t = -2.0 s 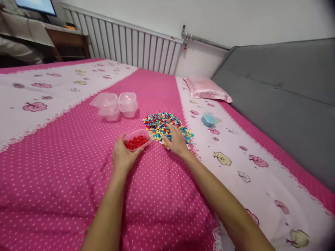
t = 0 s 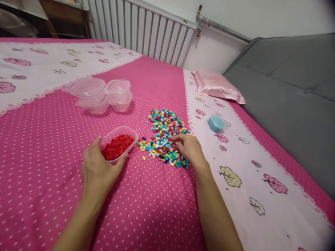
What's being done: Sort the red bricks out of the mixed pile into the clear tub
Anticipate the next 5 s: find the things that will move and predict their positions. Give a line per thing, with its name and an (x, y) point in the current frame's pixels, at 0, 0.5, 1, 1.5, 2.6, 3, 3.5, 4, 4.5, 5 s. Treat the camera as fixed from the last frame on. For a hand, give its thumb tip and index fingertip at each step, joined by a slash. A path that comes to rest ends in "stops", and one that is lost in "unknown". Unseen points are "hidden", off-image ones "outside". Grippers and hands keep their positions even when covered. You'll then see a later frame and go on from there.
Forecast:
right hand: (177, 142)/(172, 141) (186, 142)/(180, 140) (180, 144)/(174, 140) (179, 144)/(174, 141) (187, 130)/(186, 129) (179, 140)/(175, 136) (178, 141)/(175, 140) (180, 130)/(179, 131) (187, 130)/(184, 126) (185, 127)/(185, 129)

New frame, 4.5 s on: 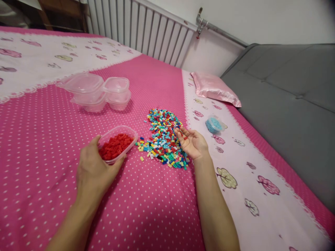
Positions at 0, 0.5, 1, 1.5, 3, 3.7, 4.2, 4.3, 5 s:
right hand: (186, 131)/(184, 128) (184, 128)/(184, 130) (172, 141)/(166, 137) (170, 140)/(168, 135) (183, 129)/(184, 128) (183, 129)/(181, 131) (176, 145)/(171, 142) stops

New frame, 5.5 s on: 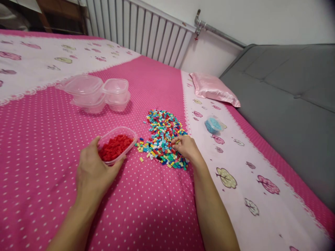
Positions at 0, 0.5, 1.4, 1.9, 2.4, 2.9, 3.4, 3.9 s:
right hand: (174, 146)/(172, 144) (172, 143)/(174, 142) (187, 128)/(189, 126) (186, 127)/(186, 129) (176, 142)/(176, 143) (175, 143)/(173, 144) stops

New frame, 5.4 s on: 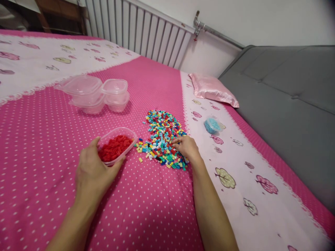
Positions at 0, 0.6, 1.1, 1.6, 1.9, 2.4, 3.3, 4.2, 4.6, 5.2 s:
right hand: (174, 145)/(172, 144) (176, 148)/(170, 144) (174, 147)/(169, 143) (173, 146)/(170, 144) (171, 141)/(171, 139) (178, 135)/(181, 134) (195, 128)/(193, 128) (171, 147)/(174, 153) (173, 149)/(173, 153) (175, 136)/(177, 136)

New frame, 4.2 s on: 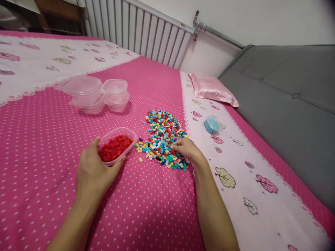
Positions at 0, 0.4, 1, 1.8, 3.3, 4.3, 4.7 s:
clear tub of red bricks: (117, 146) (117, 147) (117, 146) (117, 147) (117, 146) (118, 146) (126, 147)
handful of red bricks: hidden hidden hidden (186, 138) hidden (179, 137) (174, 139)
left hand: (125, 154)/(99, 137) (125, 154)/(100, 137) (125, 154)/(100, 138) (125, 154)/(100, 138) (124, 153)/(100, 137) (128, 155)/(101, 136) (136, 160)/(121, 141)
right hand: (171, 147)/(173, 153) (173, 148)/(172, 153) (175, 136)/(177, 136) (183, 126)/(178, 130) (173, 139)/(176, 145) (184, 127)/(179, 125) (179, 128)/(177, 127)

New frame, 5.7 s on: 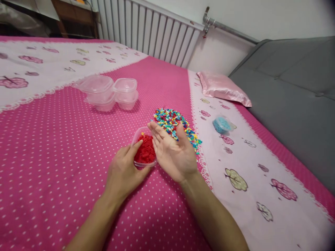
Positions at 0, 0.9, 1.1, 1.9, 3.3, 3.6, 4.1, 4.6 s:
clear tub of red bricks: (145, 148) (130, 143) stops
single red brick: hidden hidden hidden hidden hidden (183, 150) (172, 156) (153, 169)
left hand: (153, 162)/(143, 142) (143, 158)/(127, 135) (143, 158)/(126, 134) (143, 157)/(129, 137) (154, 153)/(165, 153) (151, 154)/(164, 154) stops
right hand: (179, 120)/(148, 122) (148, 154)/(149, 137) (141, 157)/(142, 138) (179, 140)/(173, 136) (189, 151)/(184, 151) (189, 151)/(184, 150) (176, 158)/(172, 157) (190, 144)/(186, 141)

